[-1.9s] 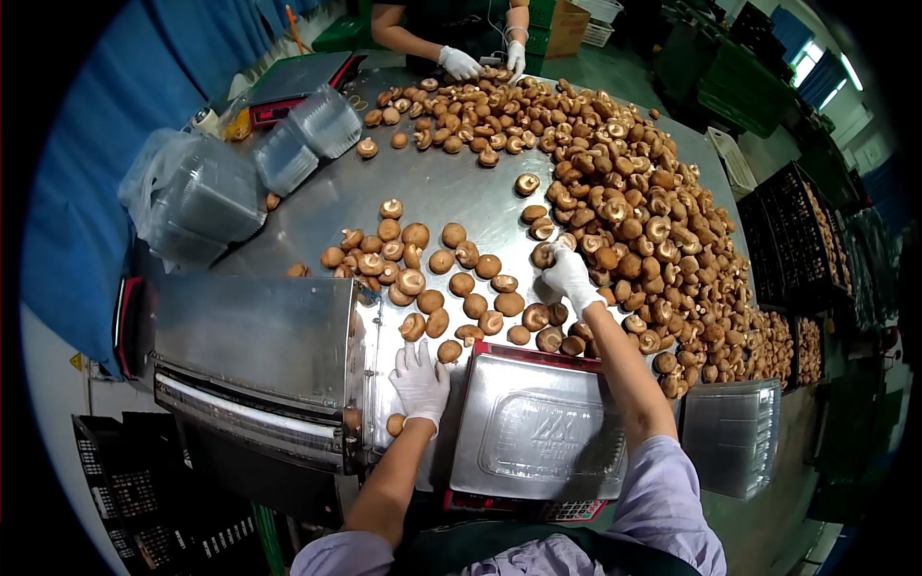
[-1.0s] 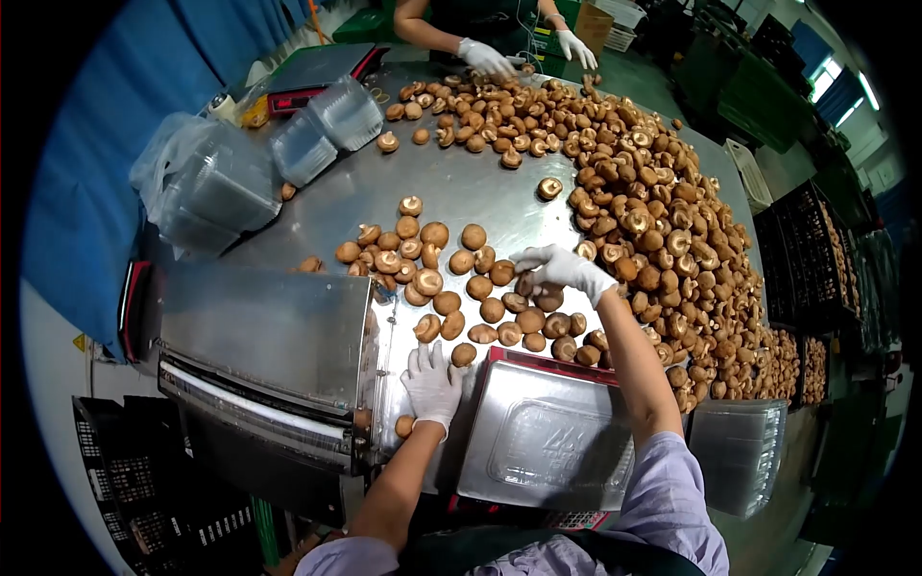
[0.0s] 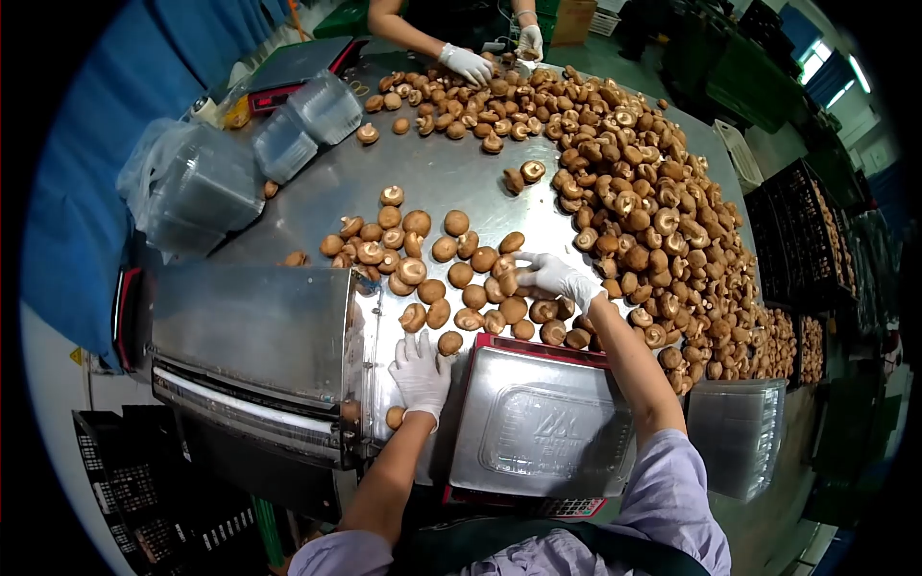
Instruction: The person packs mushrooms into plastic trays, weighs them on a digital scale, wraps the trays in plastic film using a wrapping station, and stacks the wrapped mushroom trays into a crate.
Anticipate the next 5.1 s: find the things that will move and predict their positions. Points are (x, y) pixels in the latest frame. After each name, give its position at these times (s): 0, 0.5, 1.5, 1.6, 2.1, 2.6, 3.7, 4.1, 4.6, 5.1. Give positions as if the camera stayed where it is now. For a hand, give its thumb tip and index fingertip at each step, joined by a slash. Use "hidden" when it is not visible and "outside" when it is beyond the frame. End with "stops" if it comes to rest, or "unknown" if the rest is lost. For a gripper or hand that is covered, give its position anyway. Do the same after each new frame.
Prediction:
handful of brown mushrooms: hidden hidden hidden hidden hidden (454, 298) (453, 302) (447, 299) (439, 306) (433, 313)
left hand: (441, 357)/(421, 333) (441, 358)/(421, 341) (440, 355)/(423, 334) (440, 354)/(422, 333) (440, 355)/(423, 332) (441, 356)/(421, 333) (397, 314)/(404, 308) (385, 318)/(411, 308) (376, 323)/(407, 306) (386, 309)/(416, 298)
right hand: (517, 280)/(511, 265) (502, 286)/(496, 274) (705, 457)/(692, 438) (677, 490)/(674, 480) (680, 441)/(679, 431) (555, 299)/(573, 298) (476, 246)/(485, 241) (466, 241)/(469, 240) (434, 263)/(439, 255) (413, 294)/(420, 286)

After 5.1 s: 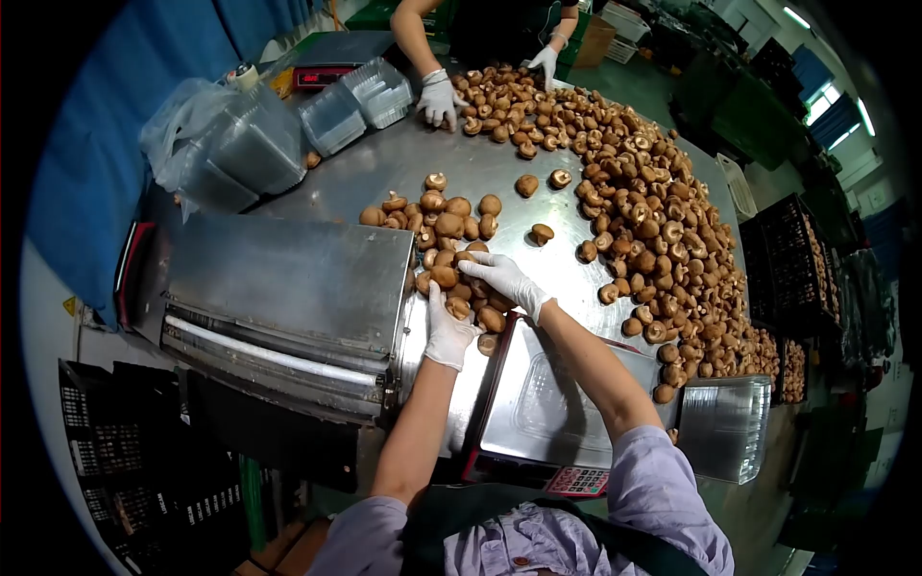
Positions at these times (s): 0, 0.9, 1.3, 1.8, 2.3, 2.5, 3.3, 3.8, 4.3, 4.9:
handful of brown mushrooms: (467, 291) (593, 395) (586, 399) (575, 400) stops
pair of brown mushrooms: hidden hidden hidden hidden hidden hidden (486, 262) (600, 305) (626, 405) (622, 407)
left hand: (429, 279)/(453, 276) (600, 408)/(599, 378) (590, 434)/(596, 388) (501, 310)/(517, 271) (502, 310)/(518, 288) (499, 312)/(509, 283) (494, 303)/(513, 275) (623, 357)/(639, 312) (643, 429)/(671, 389) (601, 407)/(608, 377)
right hand: (460, 265)/(460, 263) (606, 414)/(620, 388) (627, 420)/(640, 402) (643, 446)/(657, 431) (644, 445)/(657, 431) (645, 449)/(658, 435) (643, 462)/(657, 449) (653, 454)/(666, 442) (657, 456)/(669, 444) (652, 440)/(661, 428)

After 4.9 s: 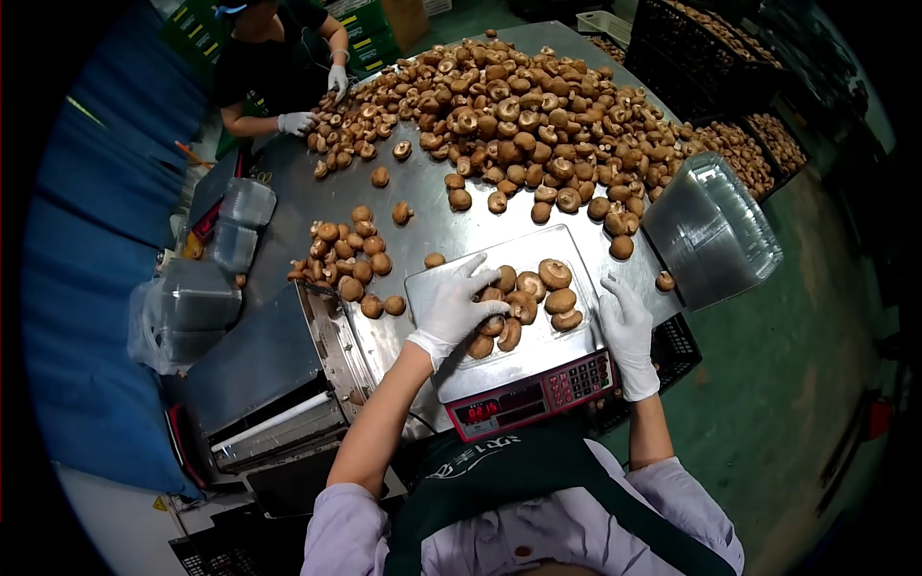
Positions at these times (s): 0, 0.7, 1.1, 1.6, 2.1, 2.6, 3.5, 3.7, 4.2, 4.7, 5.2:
clear plastic tray: (511, 310) (511, 310) (511, 310) (511, 310) (511, 310) (511, 310) (511, 310) (511, 310) (502, 319) (302, 361) (241, 378)
handful of brown mushrooms: (507, 308) (507, 308) (507, 308) (507, 308) (507, 308) (507, 308) (507, 308) (507, 308) (493, 323) (294, 361) (237, 380)
pair of brown mushrooms: (558, 287) (558, 287) (558, 287) (558, 287) (558, 287) (558, 287) (558, 287) (558, 287) (553, 298) (334, 337) (253, 364)
left hand: (505, 306)/(497, 274) (494, 323)/(470, 270) (479, 315)/(453, 282) (468, 319)/(459, 284) (425, 304)/(416, 283) (483, 317)/(462, 291) (390, 335)/(386, 325) (391, 349)/(388, 342) (433, 342)/(431, 331) (256, 385)/(258, 370) (217, 401)/(218, 389)
right hand: (603, 301)/(606, 283) (581, 301)/(591, 276) (532, 318)/(544, 279) (538, 314)/(553, 275) (591, 281)/(592, 264) (575, 289)/(574, 274) (601, 276)/(601, 262) (598, 276)/(596, 263) (577, 289)/(580, 291) (345, 327)/(371, 319) (265, 358)/(282, 354)

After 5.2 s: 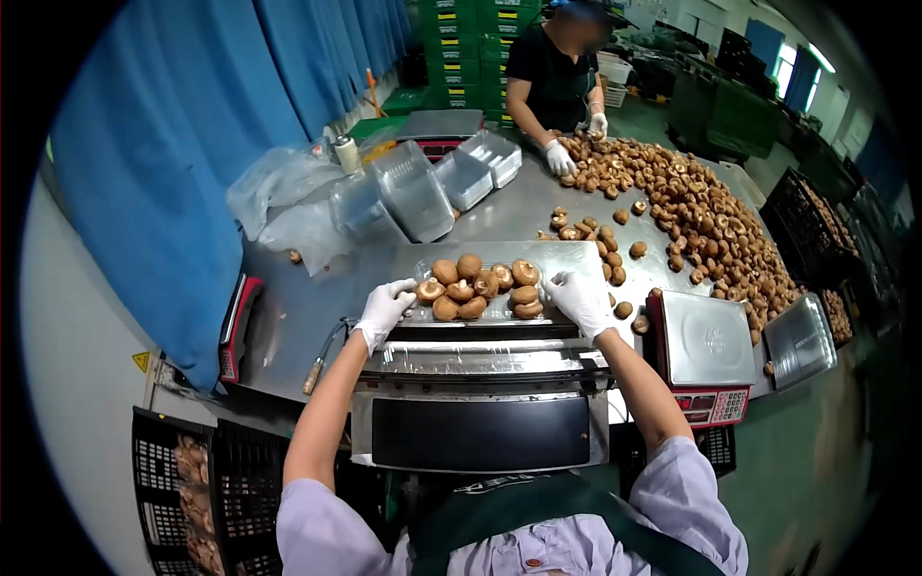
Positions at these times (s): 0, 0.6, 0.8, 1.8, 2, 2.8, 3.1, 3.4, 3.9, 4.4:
clear plastic tray: (480, 289) (481, 290) (481, 290) (479, 288) (478, 289) (481, 439) (494, 473) (500, 483) (492, 483) (447, 485)
handful of brown mushrooms: (470, 288) (471, 290) (471, 290) (470, 287) (470, 288) (473, 439) (483, 474) (487, 487) (477, 489) (442, 494)
pair of brown mushrooms: (524, 282) (526, 282) (526, 282) (525, 279) (525, 280) (530, 429) (544, 458) (577, 462) (554, 458) (470, 452)
sheet of clear plastic film: (483, 354) (482, 350) (481, 368) (480, 297) (479, 297) (484, 436) (498, 463) (503, 465) (501, 467) (475, 457)
left hand: (411, 296)/(414, 286) (393, 355)/(400, 353) (368, 366)/(377, 369) (403, 271)/(415, 285) (404, 273)/(410, 285) (412, 431)/(410, 446) (434, 480)/(438, 471) (466, 478)/(480, 467) (488, 479)/(495, 476) (432, 493)/(398, 456)
right hand: (546, 283)/(555, 291) (570, 353)/(564, 339) (593, 380)/(594, 376) (551, 268)/(554, 283) (551, 283)/(561, 288) (561, 428)/(570, 432) (558, 466)/(559, 465) (527, 462)/(524, 461) (498, 434)/(494, 443) (449, 440)/(454, 445)

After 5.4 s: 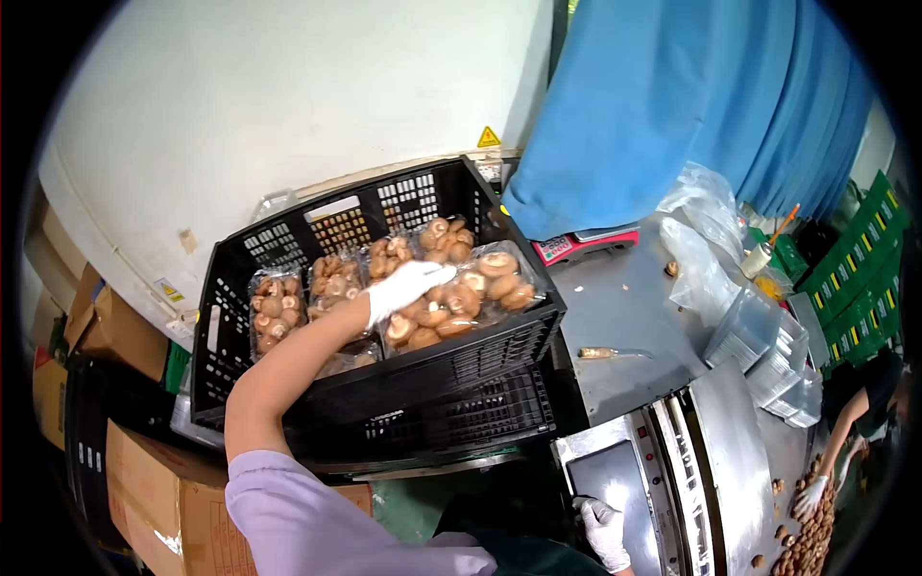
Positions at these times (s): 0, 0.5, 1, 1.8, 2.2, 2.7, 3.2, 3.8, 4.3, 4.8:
clear plastic tray: (461, 302) (437, 312) hidden hidden hidden hidden hidden hidden hidden hidden
handful of large brown mushrooms: hidden hidden (749, 540) (749, 540) (749, 540) (749, 540) (749, 540) (749, 540) (742, 542) (735, 553)
sheet of clear plastic film: (461, 302) (437, 312) hidden hidden hidden hidden hidden hidden hidden hidden
left hand: (446, 269)/(445, 282) (441, 316)/(429, 315) (572, 235)/(560, 228) outside outside/(720, 573) (708, 568)/(708, 557) (711, 557)/(704, 549) (720, 554)/(713, 550) (725, 551)/(717, 547) (726, 549)/(729, 548)
right hand: (583, 506)/(577, 507) (584, 509)/(580, 505) outside/(703, 574) unknown

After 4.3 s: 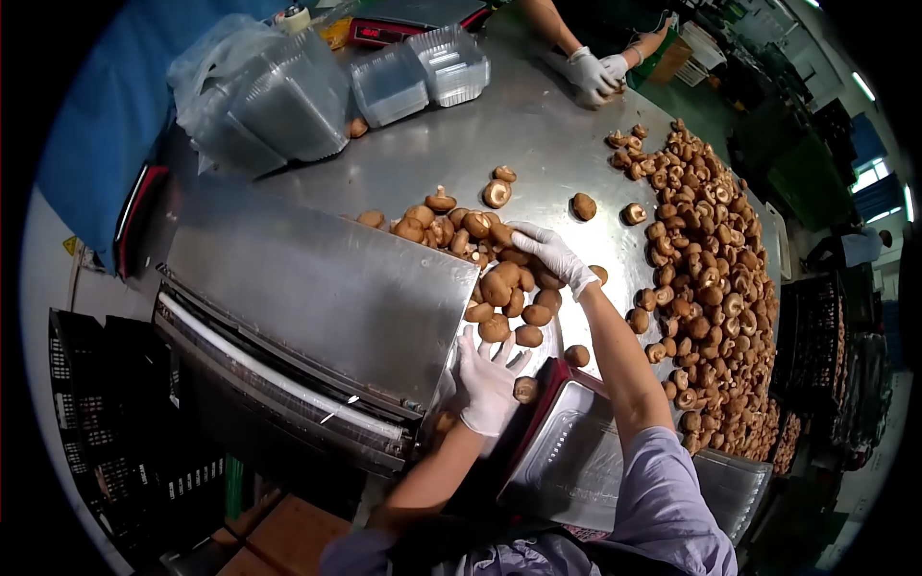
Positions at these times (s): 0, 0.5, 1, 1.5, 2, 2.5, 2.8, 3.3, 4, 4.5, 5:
handful of large brown mushrooms: (511, 288) (504, 316) (500, 338) (574, 329) (638, 451) (618, 470) (613, 473) stops
brown mushroom with stem: hidden hidden hidden hidden hidden (579, 423) (579, 423) (519, 353) (475, 301) (575, 437) (571, 431)
left hand: (457, 337)/(472, 323) (452, 337)/(487, 316) (462, 333)/(499, 312) (537, 306)/(566, 290) (643, 438)/(655, 425) (631, 463)/(637, 450) (610, 476)/(625, 452) (523, 367)/(518, 314) (492, 328)/(486, 307) (587, 473)/(614, 458) (535, 385)/(525, 373)
right hand: (515, 233)/(506, 225) (518, 279)/(499, 278) (502, 315)/(487, 313) (618, 311)/(587, 303) (682, 446)/(662, 439) (653, 475)/(670, 454) (641, 498)/(661, 477) (654, 515)/(680, 497) (655, 517)/(674, 502) (667, 520)/(685, 506) (666, 521)/(682, 509)

